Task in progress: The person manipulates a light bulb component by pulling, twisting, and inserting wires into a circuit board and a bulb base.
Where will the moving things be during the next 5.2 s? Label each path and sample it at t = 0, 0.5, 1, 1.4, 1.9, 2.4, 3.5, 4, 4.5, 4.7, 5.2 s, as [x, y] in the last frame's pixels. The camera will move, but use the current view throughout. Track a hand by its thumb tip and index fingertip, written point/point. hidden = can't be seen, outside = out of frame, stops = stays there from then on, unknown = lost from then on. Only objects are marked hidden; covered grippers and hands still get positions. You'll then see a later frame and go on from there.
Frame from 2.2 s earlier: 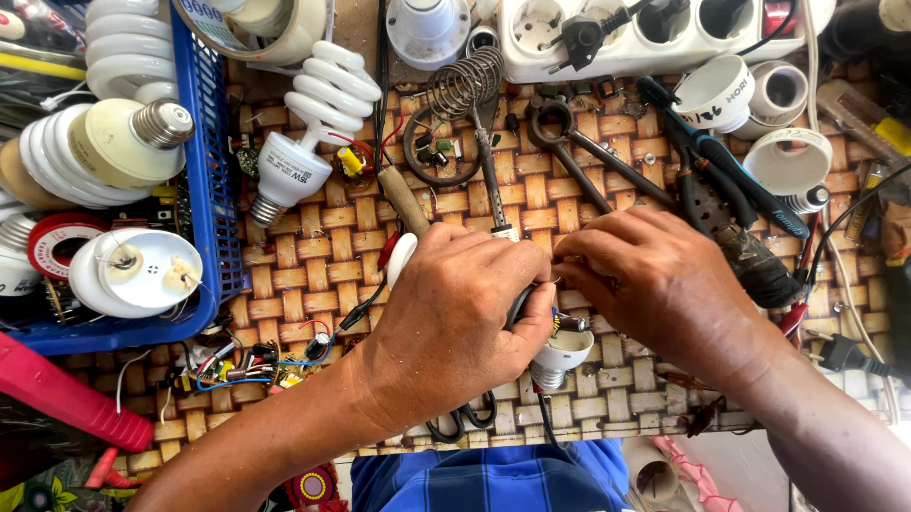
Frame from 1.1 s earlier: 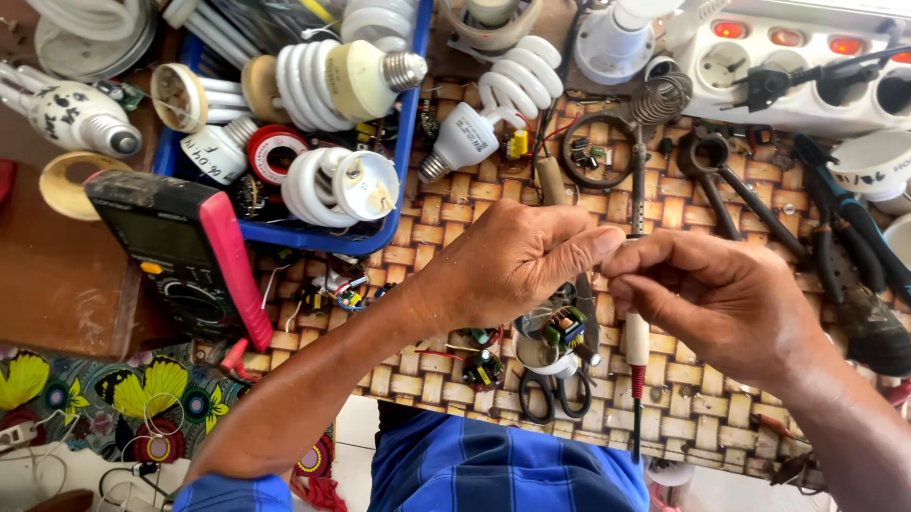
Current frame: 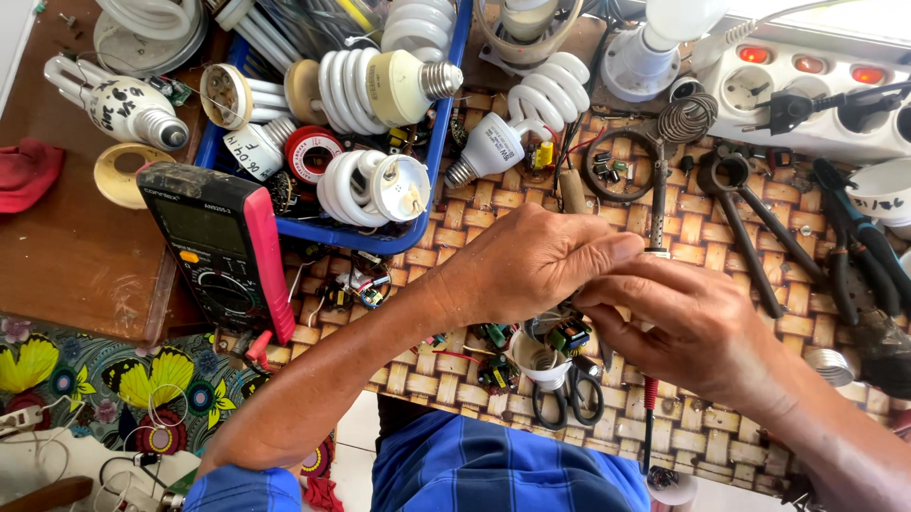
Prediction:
left hand: [629, 244]/[586, 282] [579, 306]/[571, 289] [568, 302]/[576, 296] [579, 302]/[581, 292] [577, 295]/[586, 295] [579, 288]/[578, 290] [576, 292]/[578, 287] [572, 291]/[573, 282] stops
right hand: [589, 307]/[581, 298] [579, 302]/[584, 312] [590, 302]/[586, 314] [598, 300]/[592, 304] [601, 292]/[597, 300] [613, 279]/[608, 281] [603, 289]/[606, 272] [601, 292]/[600, 277] [587, 294]/[588, 287] [583, 296]/[592, 290] [588, 295]/[601, 289]

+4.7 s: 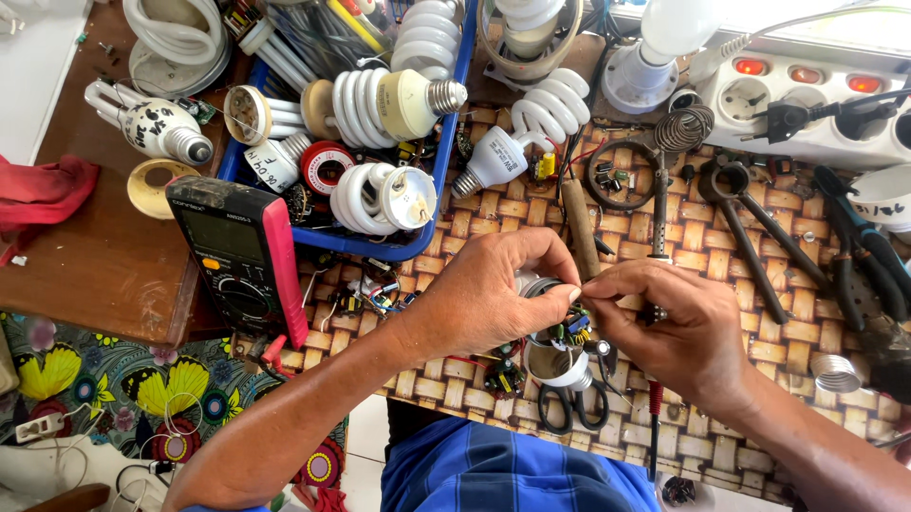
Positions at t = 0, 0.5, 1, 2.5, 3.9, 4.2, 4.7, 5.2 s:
opened spiral bulb with wired circuit board and base: [562, 324] [565, 323] [563, 323] [560, 335] [557, 347] stops
left hand: [571, 293]/[572, 293] [572, 290]/[571, 293] [575, 290]/[575, 290] [571, 300]/[568, 301] [564, 316]/[573, 311] [569, 321]/[577, 309] [563, 315]/[571, 309] [565, 313]/[572, 312]
right hand: [583, 301]/[592, 295] [586, 299]/[599, 294] [597, 314]/[592, 290] [598, 316]/[586, 303] [601, 332]/[597, 315] [596, 334]/[610, 323] [595, 329]/[601, 322] [599, 326]/[591, 312]

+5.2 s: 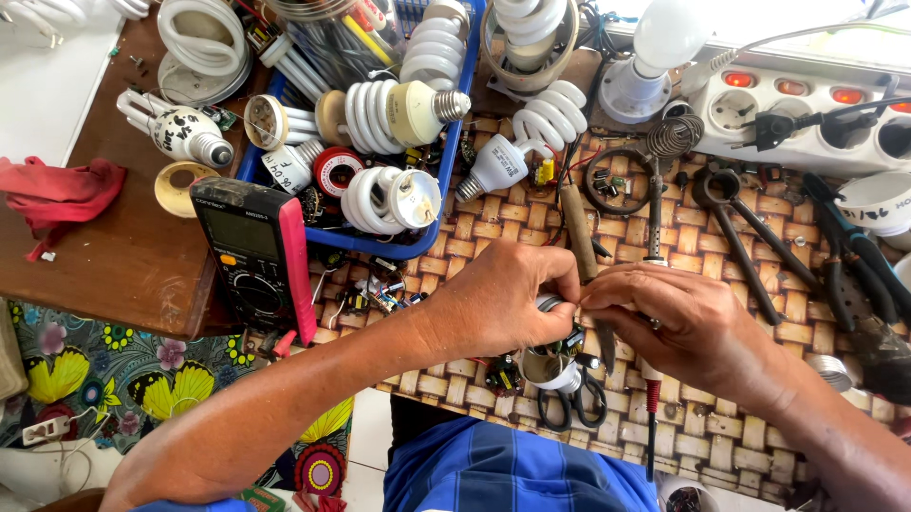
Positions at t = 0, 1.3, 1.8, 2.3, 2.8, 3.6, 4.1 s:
opened spiral bulb with wired circuit board and base: [559, 341] [549, 323] [553, 325] [557, 331] [540, 330] [529, 336] [533, 348]
left hand: [564, 307]/[570, 307] [560, 293]/[564, 291] [558, 296]/[564, 295] [561, 302]/[564, 300] [557, 303]/[563, 302] [550, 307]/[558, 307] [546, 320]/[561, 317]
right hand: [596, 319]/[589, 306] [584, 295]/[586, 282] [576, 299]/[581, 292] [584, 292]/[585, 311] [581, 310]/[573, 306] [578, 327]/[568, 312] [569, 332]/[575, 313]

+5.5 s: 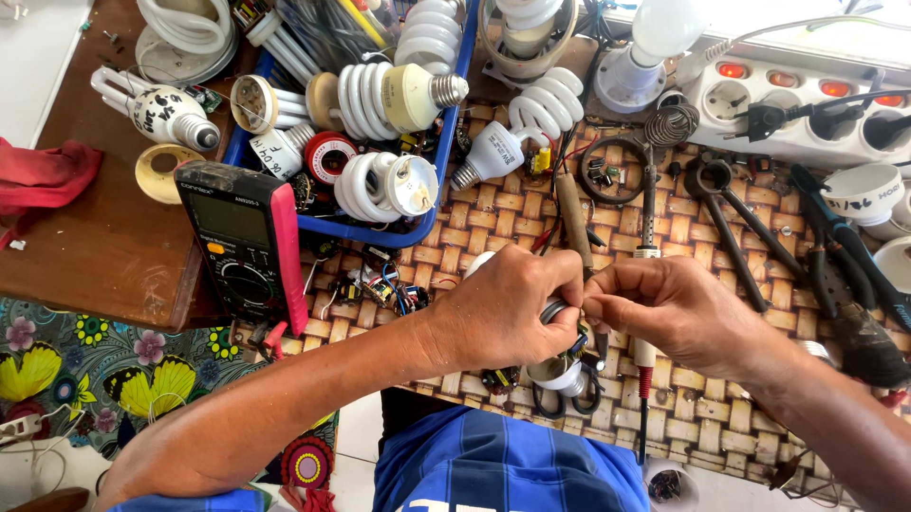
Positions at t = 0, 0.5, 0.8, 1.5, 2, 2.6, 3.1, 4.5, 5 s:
opened spiral bulb with wired circuit board and base: [564, 338] [561, 340] [560, 339] [549, 335] [542, 330] [539, 330] [538, 328] [531, 338] [528, 341]
knife with wooden handle: [576, 233] [576, 233] [576, 233] [576, 233] [586, 253] stops
left hand: [568, 313]/[568, 305] [561, 314]/[560, 313] [558, 313]/[563, 311] [553, 308]/[552, 305] [547, 303]/[548, 300] [551, 282]/[552, 301] [538, 307]/[549, 302] [562, 306]/[552, 306] [558, 304]/[554, 305]
right hand: [589, 308]/[585, 321] [594, 312]/[586, 315] [601, 313]/[583, 304] [619, 280]/[615, 276] [587, 319]/[590, 286] [588, 315]/[598, 310] [618, 307]/[612, 300] [591, 305]/[592, 297] [575, 313]/[572, 301]

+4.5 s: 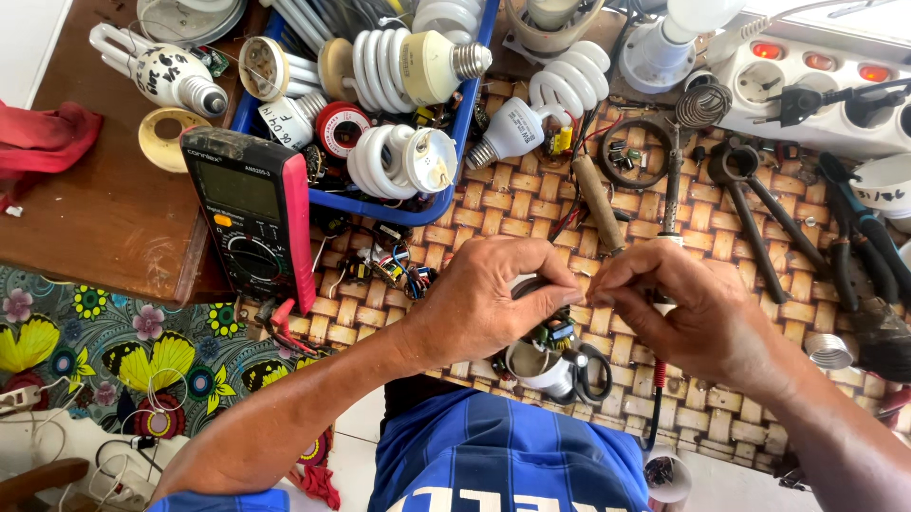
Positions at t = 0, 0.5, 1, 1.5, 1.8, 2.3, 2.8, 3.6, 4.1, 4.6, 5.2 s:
opened spiral bulb with wired circuit board and base: [545, 326] [542, 329] [544, 331] [541, 336] [542, 336] [541, 340] [546, 339] [526, 333] [516, 336] [521, 334] [524, 334]
soldering iron with white handle: [669, 239] [669, 239] [669, 239] [669, 239] [669, 239] [669, 239] [669, 239] [666, 257] [658, 254] stops
left hand: [579, 293]/[568, 293] [575, 291]/[570, 292] [579, 293]/[576, 278] [581, 290]/[566, 285] [585, 294]/[564, 290] [587, 318]/[557, 301] [556, 314]/[554, 307] [538, 309]/[545, 311] [518, 319]/[542, 323] stops
right hand: [608, 293]/[609, 285] [592, 301]/[590, 288] [622, 294]/[629, 291] [590, 312]/[586, 291] [596, 319]/[580, 302] [586, 301]/[582, 306] [597, 303]/[587, 297] [652, 298]/[654, 293] [626, 304]/[619, 295] [570, 325]/[565, 314] [564, 313]/[564, 299]

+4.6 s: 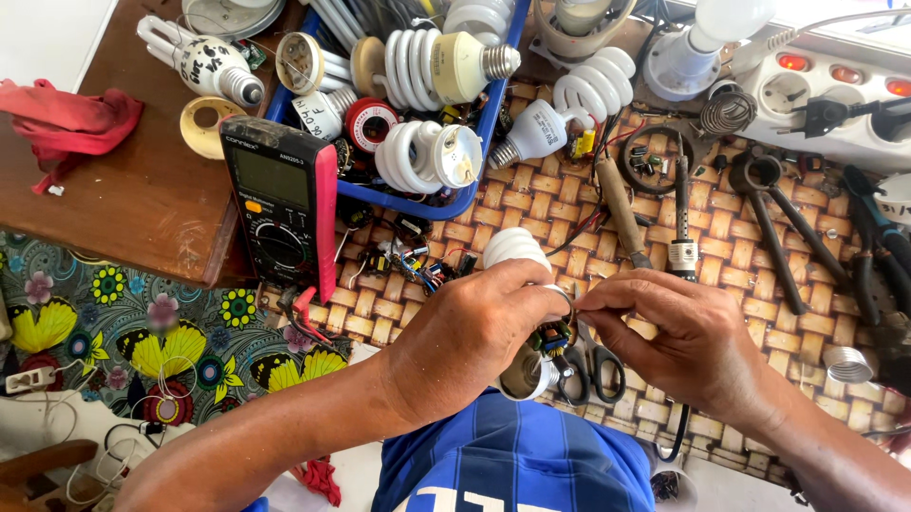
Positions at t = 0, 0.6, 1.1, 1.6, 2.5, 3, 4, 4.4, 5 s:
left hand: [541, 314]/[561, 317] [542, 313]/[559, 318] [547, 300]/[561, 299] [533, 301]/[555, 297] [527, 312]/[539, 320] [534, 305]/[540, 317] [535, 307]/[545, 315] stops
right hand: [591, 319]/[585, 308] [583, 307]/[584, 295] [587, 311]/[591, 305] [592, 313]/[583, 303] [576, 298]/[576, 301] [581, 300]/[581, 285] [579, 304]/[574, 296] stops

